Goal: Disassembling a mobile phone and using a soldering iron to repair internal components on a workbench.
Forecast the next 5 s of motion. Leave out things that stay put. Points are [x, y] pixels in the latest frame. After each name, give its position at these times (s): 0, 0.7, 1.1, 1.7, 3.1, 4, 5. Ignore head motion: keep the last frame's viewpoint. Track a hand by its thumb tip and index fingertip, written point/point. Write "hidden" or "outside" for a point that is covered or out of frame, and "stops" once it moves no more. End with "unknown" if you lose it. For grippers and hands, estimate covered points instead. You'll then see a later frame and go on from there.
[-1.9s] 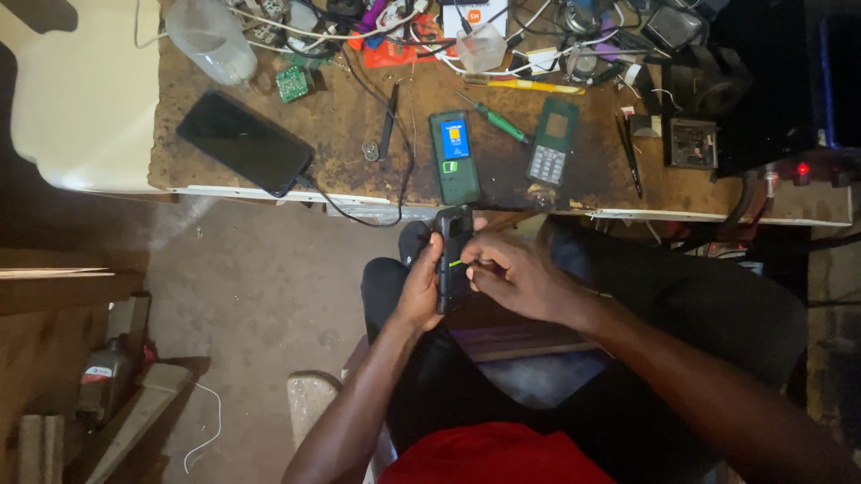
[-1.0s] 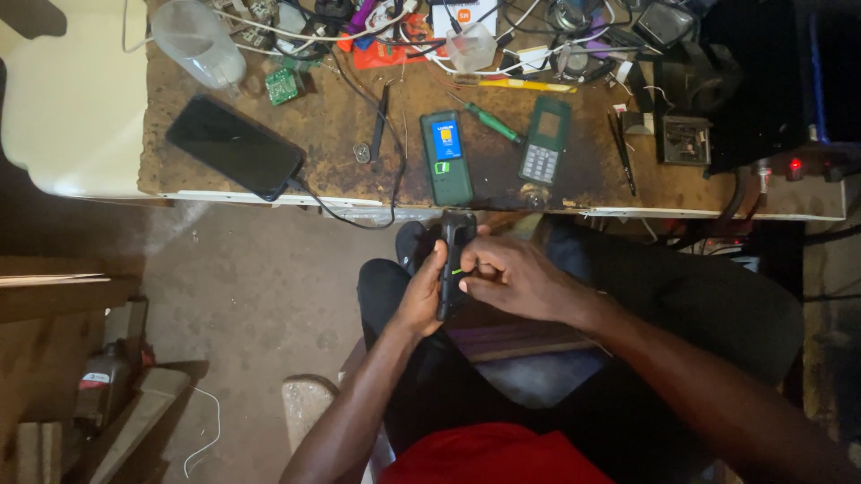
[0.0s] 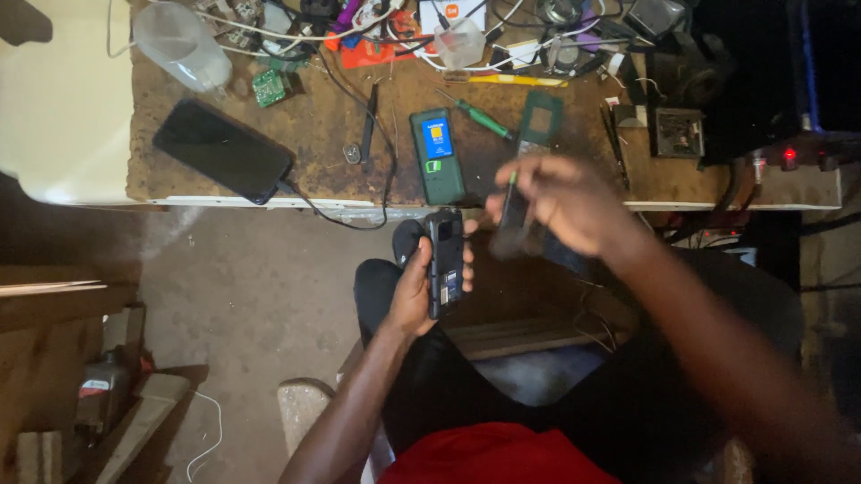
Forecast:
small white-framed LCD screen: hidden hidden hidden hidden [507, 55] [480, 129] [484, 155]
left hand: [426, 238]/[471, 226] [409, 235]/[454, 217] [413, 237]/[456, 218] [416, 236]/[458, 220] [413, 237]/[457, 218] [414, 235]/[456, 218] [416, 225]/[458, 228]
right hand: [517, 175]/[497, 181] [485, 52]/[493, 36] [483, 54]/[504, 56] [480, 48]/[507, 49] [499, 70]/[507, 47] [488, 124]/[485, 118] [499, 155]/[476, 141]

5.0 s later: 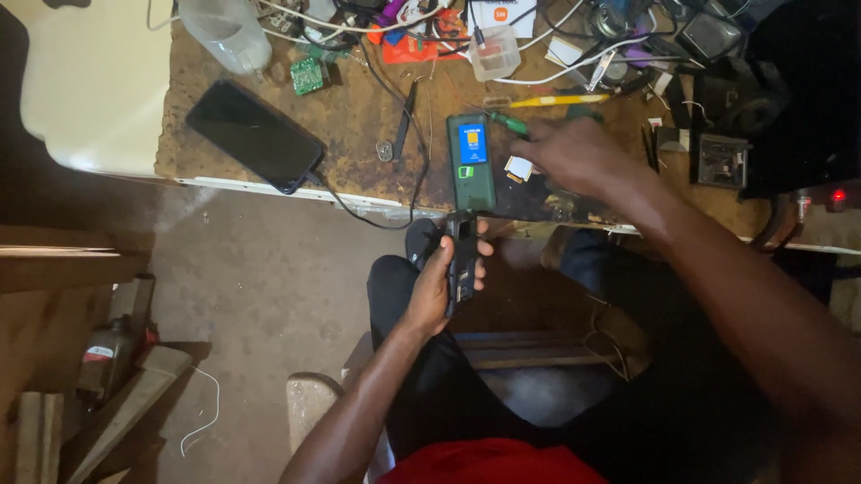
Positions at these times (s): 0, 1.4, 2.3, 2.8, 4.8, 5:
black phone body: [461, 261] [455, 256] [434, 244] [435, 244] [573, 182] [567, 189]
small white-framed LCD screen: [518, 168] [518, 168] [482, 167] [459, 166] stops
green screwdriver: [509, 122] [496, 96] stops
green phone with blue battery: [471, 161] [471, 161] [452, 153] [433, 152] stops
green phone front cover with keypad: [569, 158] [569, 158] [517, 166] [488, 161] stops
yellow toothbrush: [552, 101] [527, 88] [555, 98] stops
left hand: [447, 234]/[487, 240] [438, 236]/[476, 221] [417, 224]/[446, 209] [418, 225]/[451, 204] [590, 189]/[549, 152] [574, 223]/[548, 172]
right hand: [536, 169]/[515, 152] [547, 93]/[544, 88] [515, 211]/[524, 167] [530, 152]/[533, 132] unknown

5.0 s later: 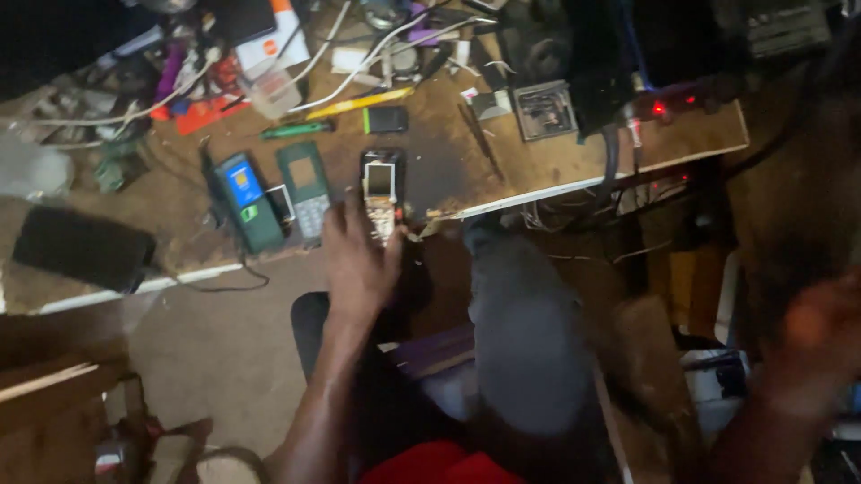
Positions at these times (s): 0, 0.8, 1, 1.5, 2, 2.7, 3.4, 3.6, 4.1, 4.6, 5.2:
black phone body: [382, 198] [414, 209] [413, 194] [405, 171] [414, 165] stops
black-handled soldering iron: hidden [538, 191] [512, 170] [521, 240] [505, 224] [492, 210] [498, 220] [493, 213] [496, 216] [493, 212] [488, 209]
left hand: [402, 228]/[353, 189] [389, 217]/[410, 165] [412, 215]/[383, 162] [395, 192]/[365, 170] [399, 184]/[377, 178] [400, 186]/[381, 183] [400, 186]/[380, 182] [401, 184]/[385, 183] [403, 188]/[384, 174] stops
right hand: [839, 300]/[854, 292] [545, 207]/[556, 187] [517, 180]/[528, 166] [529, 260]/[526, 227] [511, 243]/[506, 213] [490, 227]/[489, 201] [498, 239]/[495, 208] [492, 231]/[487, 202] [497, 232]/[498, 209] [495, 229]/[491, 204] [485, 223]/[486, 202]

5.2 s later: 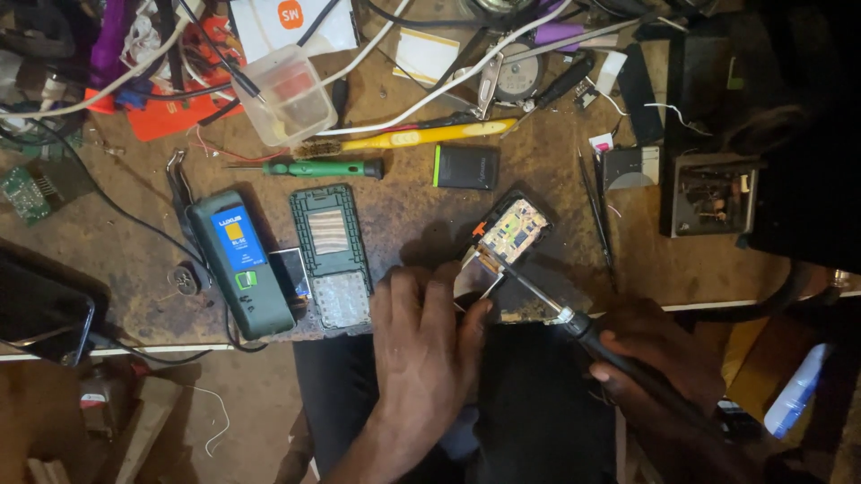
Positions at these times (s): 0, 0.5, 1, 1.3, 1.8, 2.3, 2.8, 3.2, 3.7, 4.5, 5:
LCD screen with orange ribbon cable: [476, 278] [477, 278] [477, 277] [478, 277] [478, 278] [478, 279] [478, 279] [478, 280] [478, 282] [451, 314] [448, 311]
left hand: [485, 302]/[457, 267] [485, 302]/[460, 268] [486, 304]/[459, 266] [487, 303]/[461, 266] [485, 302]/[462, 266] [485, 303]/[462, 267] [486, 303]/[464, 265] [486, 303]/[462, 267] [485, 304]/[465, 270] [450, 334]/[440, 315] [437, 327]/[435, 316]
right hand: [592, 369]/[602, 341] [604, 375]/[608, 338] [599, 371]/[606, 338] [600, 372]/[600, 338] [602, 371]/[607, 343] [599, 373]/[606, 337] [603, 369]/[614, 345] [598, 375]/[608, 342] [608, 370]/[621, 344] stops

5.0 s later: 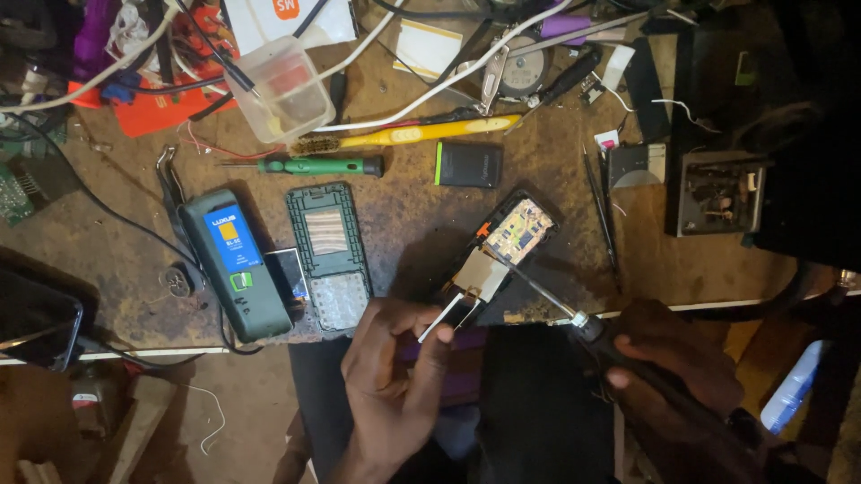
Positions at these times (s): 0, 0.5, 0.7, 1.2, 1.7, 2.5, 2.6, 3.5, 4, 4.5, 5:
LCD screen with orange ribbon cable: [451, 315] [454, 320] [456, 331] [503, 435] [506, 448] [472, 385] [472, 385] [451, 371] [268, 212] [290, 80] [300, 97]
left hand: [440, 331]/[437, 320] [442, 333]/[438, 318] [440, 341]/[437, 322] [493, 432]/[500, 403] [490, 472]/[520, 408] [475, 412]/[469, 348] [474, 410]/[465, 351] [452, 396]/[439, 337] [285, 238]/[242, 176] [223, 141]/[294, 64] [236, 154]/[311, 75]
right hand: [607, 373]/[620, 342] [608, 371]/[621, 343] [605, 369]/[617, 340] [603, 369]/[616, 334] [599, 367]/[614, 334] [599, 367]/[610, 332] [594, 367]/[605, 333] [607, 368]/[613, 326] [624, 369]/[629, 328] stops

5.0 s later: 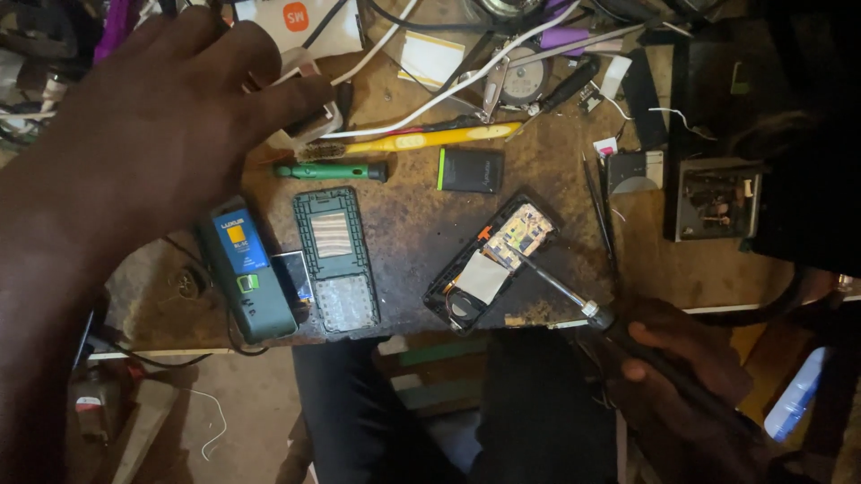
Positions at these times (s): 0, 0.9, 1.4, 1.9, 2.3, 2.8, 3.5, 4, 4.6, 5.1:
LCD screen with orange ribbon cable: [307, 97] hidden hidden hidden [302, 118] [463, 290] stops
left hand: [244, 152]/[318, 75] [241, 108]/[289, 60] [255, 120]/[294, 66] [252, 114]/[293, 62] [252, 136]/[284, 63] [473, 318]/[444, 266] [461, 316]/[439, 259] stops
right hand: [628, 365]/[635, 327] [632, 361]/[641, 328] [632, 363]/[642, 330] [628, 364]/[640, 330] [635, 364]/[647, 328] [650, 368]/[653, 326] [617, 362]/[619, 325] [614, 363]/[616, 320] stops

